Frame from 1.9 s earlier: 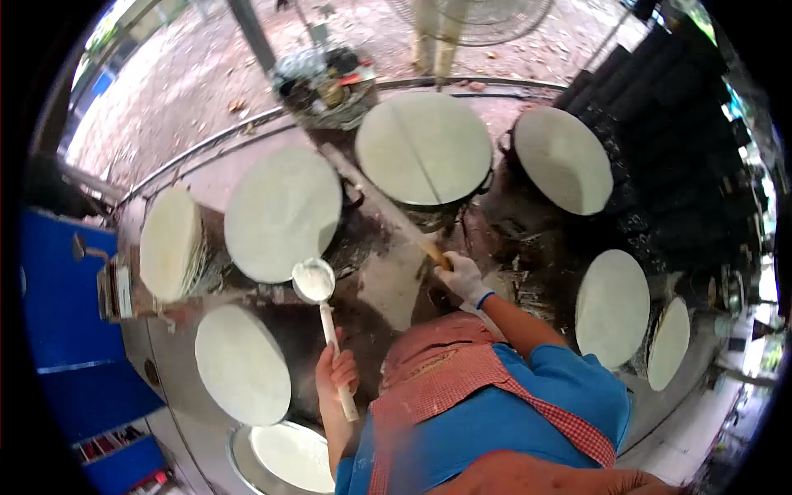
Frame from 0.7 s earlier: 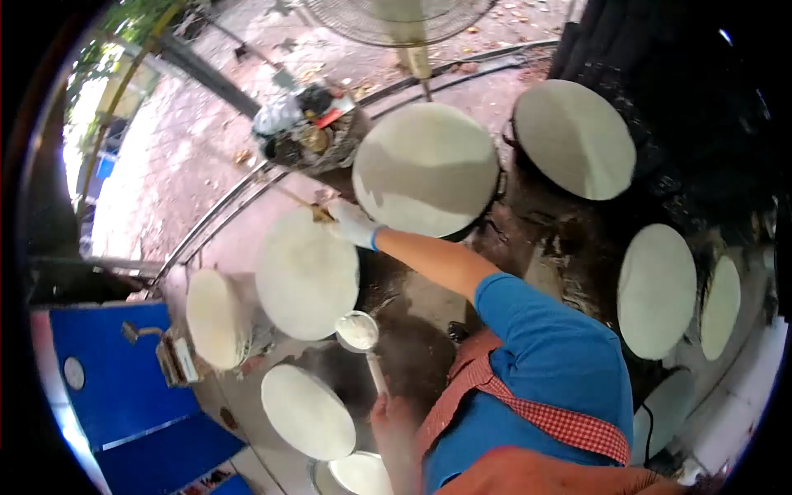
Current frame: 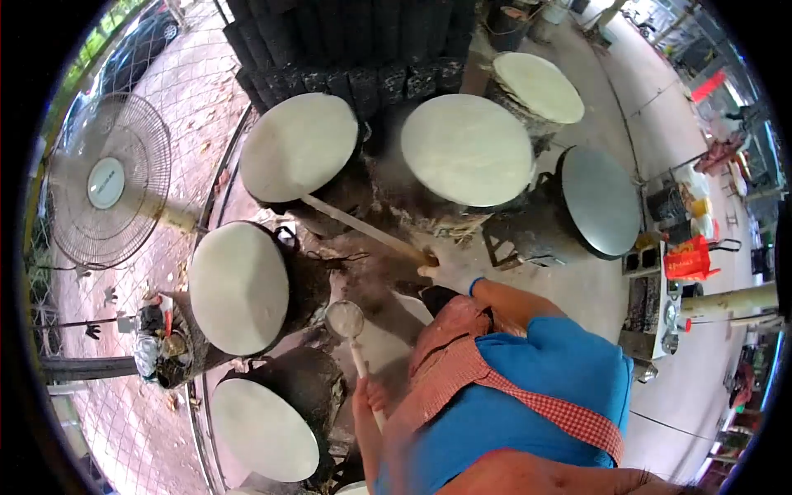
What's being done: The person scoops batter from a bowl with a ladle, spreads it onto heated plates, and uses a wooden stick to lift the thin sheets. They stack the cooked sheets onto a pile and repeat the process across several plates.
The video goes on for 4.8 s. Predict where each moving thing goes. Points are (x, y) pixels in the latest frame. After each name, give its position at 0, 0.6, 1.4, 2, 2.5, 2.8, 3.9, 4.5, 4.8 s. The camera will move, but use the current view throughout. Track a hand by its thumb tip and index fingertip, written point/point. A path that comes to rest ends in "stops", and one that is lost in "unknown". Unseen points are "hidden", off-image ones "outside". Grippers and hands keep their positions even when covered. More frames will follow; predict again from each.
metal ladle with white handle: (354, 346) (387, 347) (358, 430) (346, 425) (361, 431) (402, 451) (466, 486) outside (464, 494)
long flat wooden stick: (369, 230) (372, 213) (196, 262) (182, 269) (160, 321) (161, 372) outside outside outside
thin round pale cooked sheet: (239, 288) (239, 288) (239, 288) (235, 293) (214, 309) (213, 348) (224, 492) outside outside
left hand: (362, 378)/(368, 374) (404, 367)/(413, 372) (389, 434)/(378, 425) (377, 423)/(359, 415) (392, 429)/(377, 420) (430, 448)/(418, 444) (481, 474)/(471, 476) (470, 490)/(465, 488) (476, 485)/(467, 484)
right hand: (422, 268)/(427, 245) (439, 233)/(436, 220) (234, 237)/(233, 229) (206, 241)/(207, 237) (188, 267)/(186, 259) (178, 310)/(175, 300) outside outside outside

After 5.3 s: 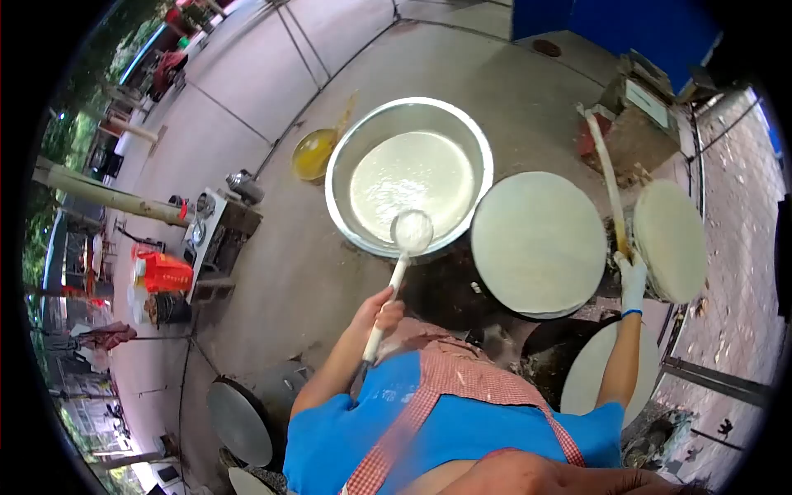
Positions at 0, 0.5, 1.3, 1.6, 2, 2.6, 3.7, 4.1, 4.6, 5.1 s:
metal ladle with white handle: (401, 266) (367, 219) (220, 45) (322, 157) (391, 206) (500, 478) outside (557, 459) (555, 453) (553, 461)
long flat wooden stick: (611, 186) (388, 206) (378, 106) (388, 211) (418, 287) (448, 488) outside outside outside outside
left hand: (389, 289)/(406, 284) (371, 224)/(365, 228) (219, 102)/(233, 87) (321, 161)/(317, 167) (379, 206)/(392, 211) (496, 466)/(489, 479) outside (532, 448)/(550, 445) (532, 443)/(552, 443) (525, 456)/(546, 453)
right hand: (617, 253)/(623, 246) (416, 225)/(430, 224) (380, 196)/(403, 183) (397, 266)/(410, 274) (405, 336)/(413, 342) outside outside outside outside outside

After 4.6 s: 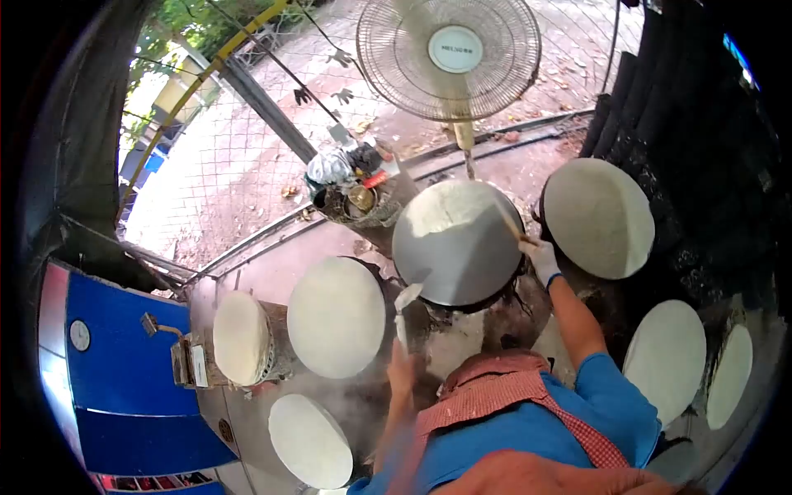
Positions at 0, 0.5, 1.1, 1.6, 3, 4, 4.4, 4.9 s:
metal ladle with white handle: (401, 322) (404, 320) (407, 358) (409, 375) (375, 429) (411, 396) (420, 385) (401, 397)
long flat wooden stick: (505, 217) (452, 240) (460, 204) (441, 234) (476, 305) (515, 283) (518, 242) (497, 242)
left hand: (409, 356)/(395, 339) (418, 357)/(401, 341) (431, 388)/(414, 381) (435, 400)/(418, 394) (387, 461)/(385, 450) (423, 423)/(420, 427) (433, 415)/(432, 426) (410, 421)/(410, 438)
right hand: (514, 249)/(511, 245) (497, 264)/(495, 259) (498, 218)/(496, 217) (487, 229)/(481, 226) (490, 350)/(496, 341) (531, 314)/(532, 307) (540, 283)/(540, 273) (516, 272)/(516, 267)

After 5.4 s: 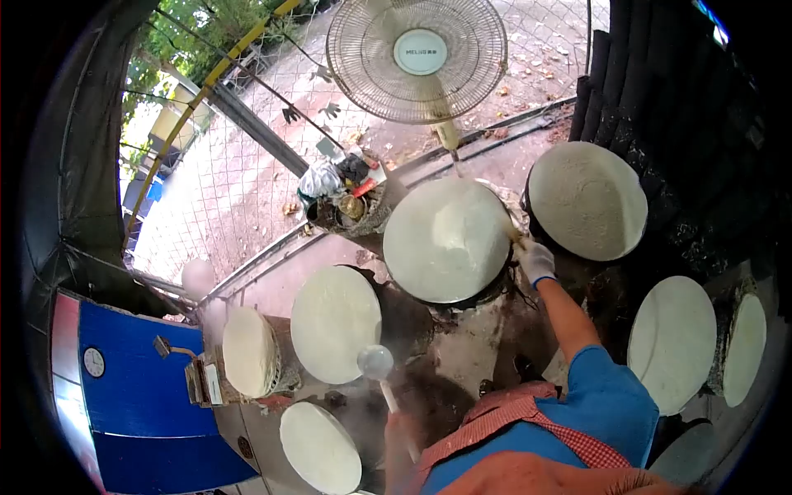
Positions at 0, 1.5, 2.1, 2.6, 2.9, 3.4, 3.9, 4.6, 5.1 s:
metal ladle with white handle: (385, 386) (395, 408) outside outside outside outside outside outside outside
long flat wooden stick: (501, 220) (413, 310) (386, 449) (389, 459) (368, 484) (290, 479) (224, 485) (241, 305) (249, 320)
thin round pale cooked sheet: (321, 448) (321, 448) (321, 448) (321, 448) (321, 450) (309, 452) (261, 453) (242, 345) (246, 354)
left hand: (397, 409)/(401, 400) (411, 433)/(411, 417) outside outside outside outside outside outside outside
right hand: (519, 245)/(522, 245) (467, 350)/(467, 337) (427, 442)/(425, 427) (408, 426)/(397, 421) (344, 445)/(335, 453) (291, 441)/(283, 443) (231, 453)/(228, 449) (244, 313)/(246, 316) (248, 330)/(258, 320)

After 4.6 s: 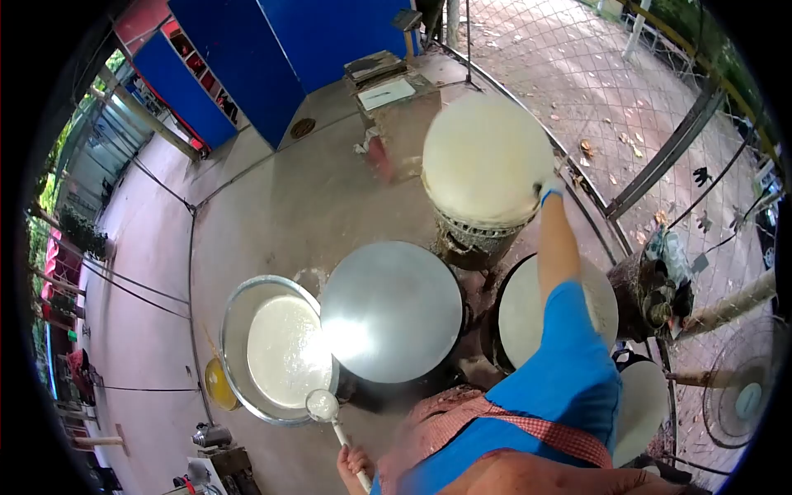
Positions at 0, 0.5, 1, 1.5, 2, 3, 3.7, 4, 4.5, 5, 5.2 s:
metal ladle with white handle: (337, 427) (326, 408) (265, 392) (278, 407) (102, 400) (268, 386) (371, 310) (355, 287) (313, 335) stops
long flat wooden stick: (554, 168) (545, 188) (286, 345) (289, 401) (168, 367) (329, 404) (422, 350) (408, 333) (439, 309) (364, 322) (398, 316)
left hand: (342, 446)/(350, 434) (334, 433)/(337, 419) (276, 412)/(275, 401) (276, 402)/(272, 411) (121, 423)/(117, 405) (270, 408)/(277, 403) (374, 328)/(370, 316) (351, 324)/(346, 298) (313, 365)/(304, 342) stops
right hand: (545, 172)/(540, 174) (533, 189)/(543, 199) (314, 343)/(325, 336) (310, 417)/(321, 408) (217, 407)/(217, 391) (368, 453)/(383, 441) (444, 401)/(450, 387) (424, 375)/(432, 364) (441, 352)/(449, 343) (385, 367)/(390, 358) (415, 359)/(417, 352)

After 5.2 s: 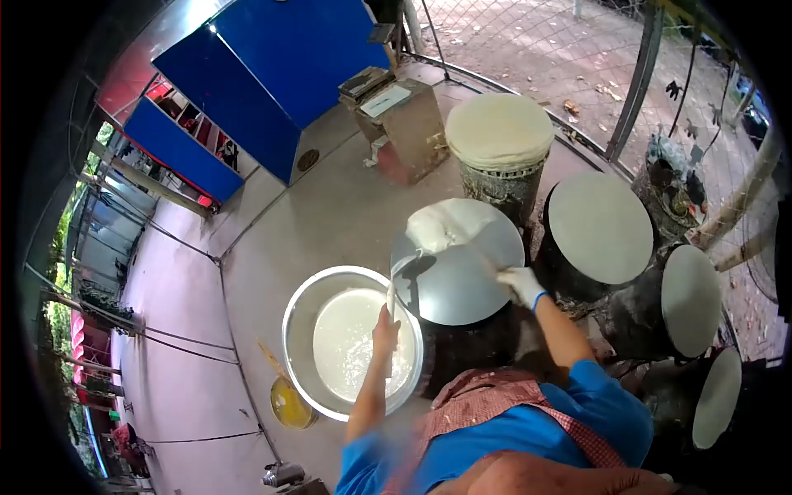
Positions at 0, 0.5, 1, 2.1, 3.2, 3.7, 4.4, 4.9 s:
metal ladle with white handle: (391, 297) (396, 301) (405, 358) (397, 407) (368, 446) (399, 419) (440, 393) (414, 404)
long flat wooden stick: (473, 245) (465, 262) (478, 240) (457, 286) (496, 318) (505, 294) (513, 232) (530, 253)
left hand: (397, 323)/(383, 303) (405, 331)/(402, 320) (415, 381)/(423, 393) (416, 430)/(418, 431) (387, 481)/(380, 462) (408, 455)/(411, 448) (452, 428)/(452, 410) (429, 432)/(428, 417)
right hand: (499, 278)/(497, 276) (507, 274)/(504, 274) (510, 248)/(508, 251) (509, 266)/(509, 268) (519, 360)/(524, 350) (519, 325)/(524, 322) (535, 265)/(537, 258) (544, 289)/(538, 291)

